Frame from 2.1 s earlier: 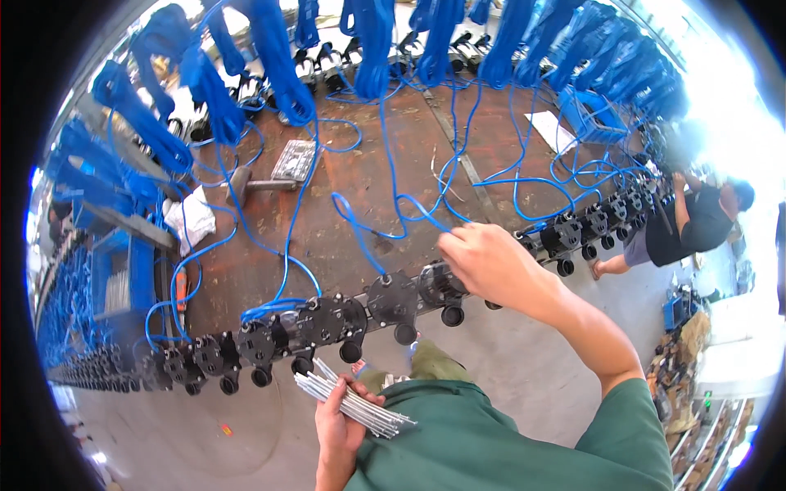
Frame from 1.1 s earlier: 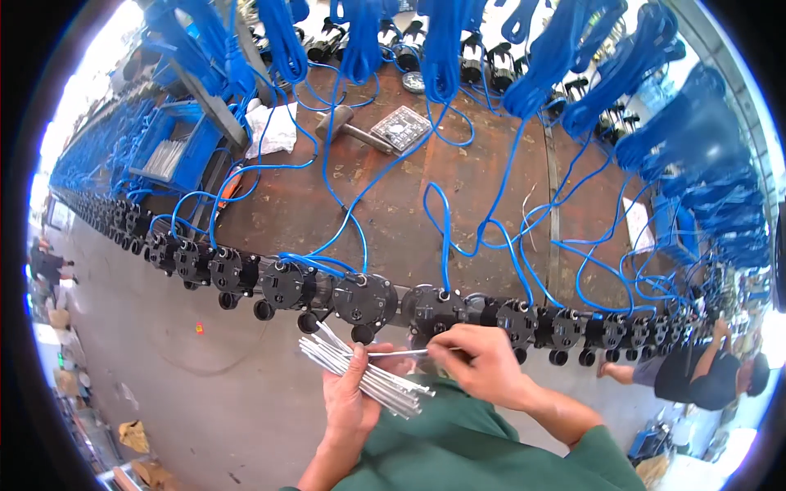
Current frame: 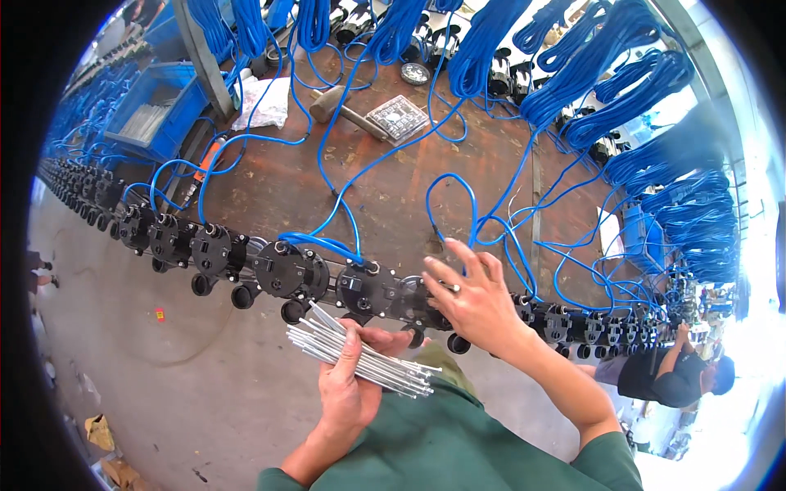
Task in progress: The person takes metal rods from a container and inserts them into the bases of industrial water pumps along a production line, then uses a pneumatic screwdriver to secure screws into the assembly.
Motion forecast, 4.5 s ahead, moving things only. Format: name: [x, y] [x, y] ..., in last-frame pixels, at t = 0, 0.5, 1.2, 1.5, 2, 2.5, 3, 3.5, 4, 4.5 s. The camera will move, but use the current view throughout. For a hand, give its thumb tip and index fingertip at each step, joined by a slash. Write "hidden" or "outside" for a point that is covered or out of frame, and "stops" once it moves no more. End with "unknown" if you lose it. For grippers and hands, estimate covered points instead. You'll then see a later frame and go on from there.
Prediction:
bundle of silver metal rods: [361, 357] [421, 405] [451, 390] [438, 387] [418, 385] [415, 384] [414, 384] [431, 369] [434, 354] [448, 344]
few silver metal rods: hidden hidden [489, 365] [538, 349] [508, 344] [502, 346] [501, 343] hidden hidden hidden
left hand: [350, 332]/[360, 329] [401, 386]/[408, 385] [439, 368]/[443, 362] [428, 360]/[435, 365] [410, 358]/[416, 363] [408, 355]/[414, 362] [406, 356]/[412, 362] [460, 359]/[459, 355] [460, 350]/[459, 343] [469, 344]/[469, 334]
right hand: [438, 300]/[431, 274] [455, 300]/[440, 277] [505, 365]/[505, 357] [562, 354]/[562, 352] [525, 344]/[535, 348] [520, 345]/[529, 343] [527, 356]/[532, 349] [516, 347]/[518, 341] [522, 344]/[520, 337] [522, 345]/[527, 333]

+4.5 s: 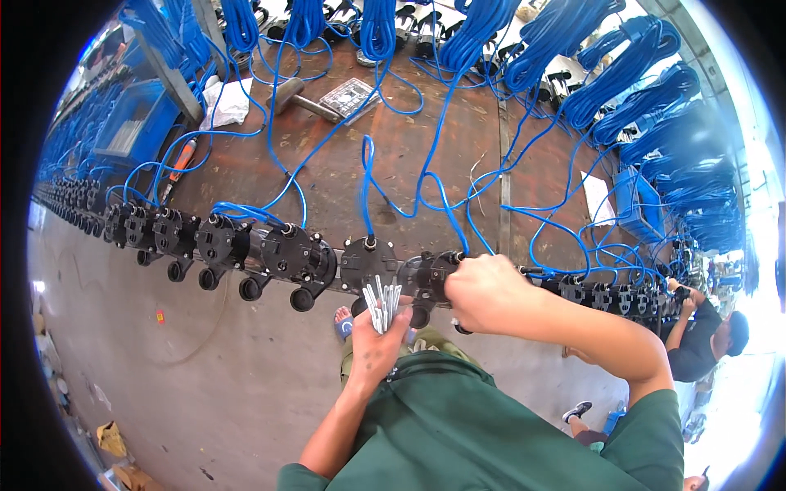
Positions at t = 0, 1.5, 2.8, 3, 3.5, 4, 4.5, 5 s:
bundle of silver metal rods: [383, 312] [399, 353] [422, 361] [405, 362] [413, 372] [415, 359] [429, 367] [428, 355]
silver metal rod: hidden hidden [464, 336] [510, 301] [496, 297] hidden hidden hidden
silver metal rod: hidden hidden hidden hidden hidden hidden [463, 353] [519, 309]
left hand: [407, 312]/[408, 301] [372, 327]/[387, 329] [420, 325]/[426, 329] [389, 322]/[399, 335] [397, 343]/[413, 349] [399, 334]/[416, 339] [411, 331]/[427, 338] [406, 322]/[420, 329]
right hand: [464, 311]/[471, 297] [494, 257]/[496, 251] [483, 338]/[488, 330] [554, 302]/[552, 301] [513, 295]/[519, 287] [438, 379]/[440, 354] [485, 358]/[486, 353] [543, 315]/[549, 309]

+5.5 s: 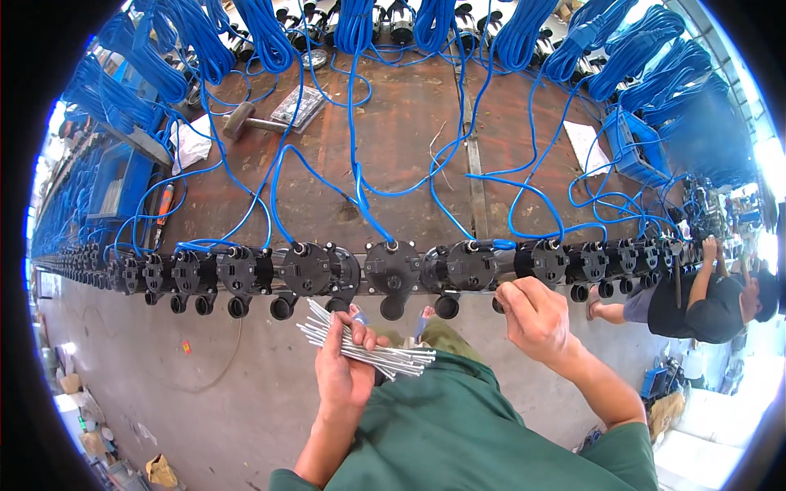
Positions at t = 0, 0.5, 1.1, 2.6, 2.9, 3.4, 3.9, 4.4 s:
bundle of silver metal rods: [366, 347] [377, 341] [397, 349] [441, 342] [419, 327] [400, 300] [423, 304] [395, 319]
silver metal rod: hidden hidden hidden [477, 328] [517, 230] hidden hidden hidden
silver metal rod: hidden hidden hidden hidden hidden hidden [452, 289] [460, 240]
left hand: [333, 318]/[348, 320] [350, 314]/[369, 315] [385, 311]/[395, 328] [440, 322]/[446, 314] [418, 307]/[419, 305] [406, 285]/[405, 285] [435, 295]/[431, 290] [415, 308]/[420, 310]
right hand: [504, 302]/[503, 287] [443, 332]/[450, 306] [579, 304]/[578, 300] [493, 336]/[499, 327] [553, 258]/[555, 253] [529, 257]/[533, 251] [487, 304]/[489, 276] [488, 250]/[495, 247]

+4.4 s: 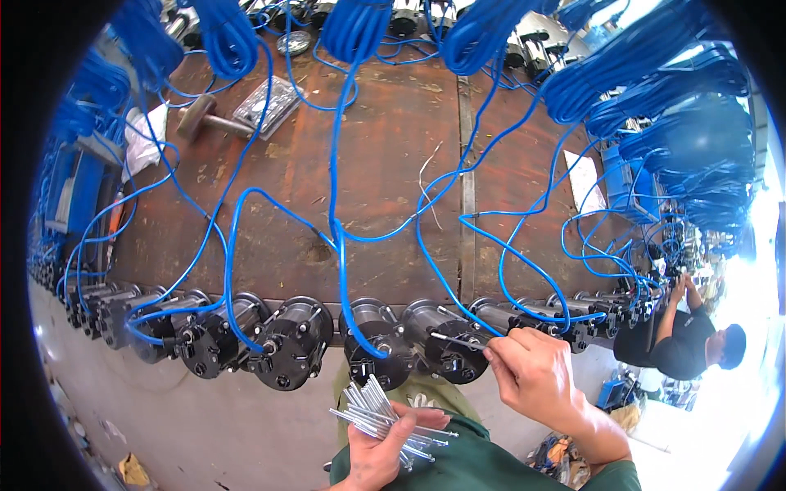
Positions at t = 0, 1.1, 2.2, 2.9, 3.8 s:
bundle of silver metal rods: [387, 425] [483, 443] [487, 431] [441, 427] [472, 429]
few silver metal rods: hidden hidden [521, 411] [520, 381] [565, 351]
left hand: [409, 418]/[411, 412] [470, 436]/[479, 430] [469, 419]/[481, 407] [435, 407]/[445, 407] [463, 415]/[470, 413]
right hand: [492, 356]/[501, 358] [570, 322]/[577, 321] [548, 405]/[550, 402] [538, 369]/[546, 370] [568, 360]/[573, 355]

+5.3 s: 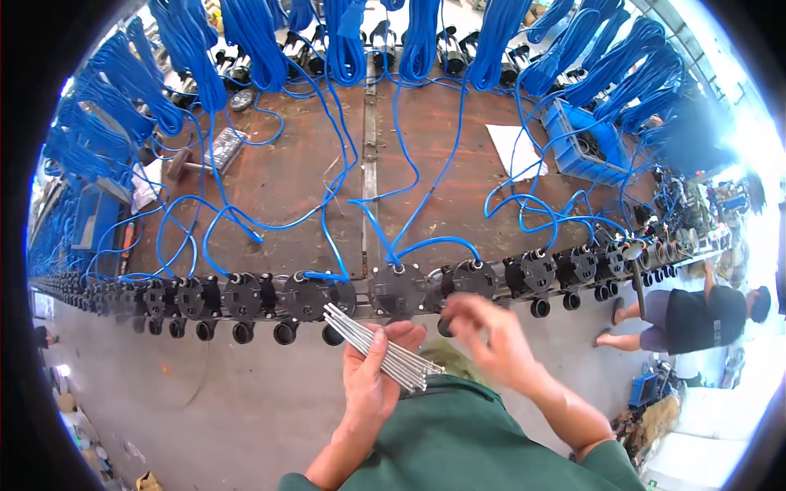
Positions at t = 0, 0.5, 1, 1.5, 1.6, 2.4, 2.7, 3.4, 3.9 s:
bundle of silver metal rods: [378, 351] [406, 353] [429, 368] [431, 328] [433, 322] [481, 257] [429, 265] [472, 370] [438, 386]
left hand: [380, 337]/[381, 328] [413, 339]/[421, 337] [438, 362]/[438, 360] [426, 348]/[421, 336] [429, 347]/[422, 335] [479, 276]/[479, 253] [442, 256]/[444, 255] [471, 355]/[475, 347] [418, 365]/[436, 352]
right hand: [454, 329]/[449, 306] [521, 332]/[524, 331] [524, 306]/[528, 302] [532, 262]/[530, 247] [524, 247]/[523, 234] [502, 266]/[495, 252] [491, 260]/[484, 241] [495, 370]/[492, 362] [496, 354]/[499, 350]

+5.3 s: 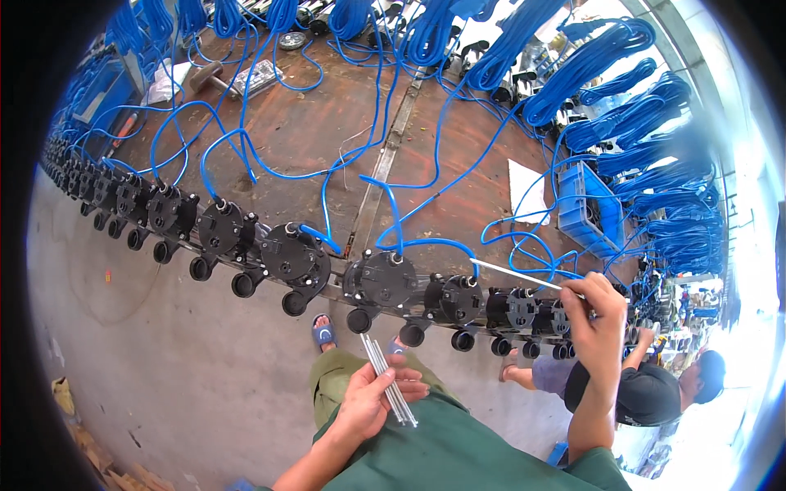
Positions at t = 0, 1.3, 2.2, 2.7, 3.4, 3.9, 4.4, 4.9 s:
bundle of silver metal rods: [388, 381] [427, 367] [475, 367] [463, 346] [513, 294] [505, 302] [512, 331] hidden
few silver metal rods: [528, 277] [536, 295] hidden hidden hidden hidden hidden hidden
left hand: [388, 366]/[400, 358] [428, 358]/[434, 343] [482, 360]/[479, 356] [466, 359]/[462, 355] [507, 311]/[501, 317] [507, 320]/[502, 325] [494, 351]/[500, 347] [510, 342]/[508, 340]
right hand: [564, 292]/[565, 290] [534, 297]/[538, 292] [580, 335]/[583, 333] [547, 308]/[548, 302] [553, 289]/[555, 285] [557, 300]/[558, 281] [569, 306]/[572, 300] [548, 295]/[551, 284]

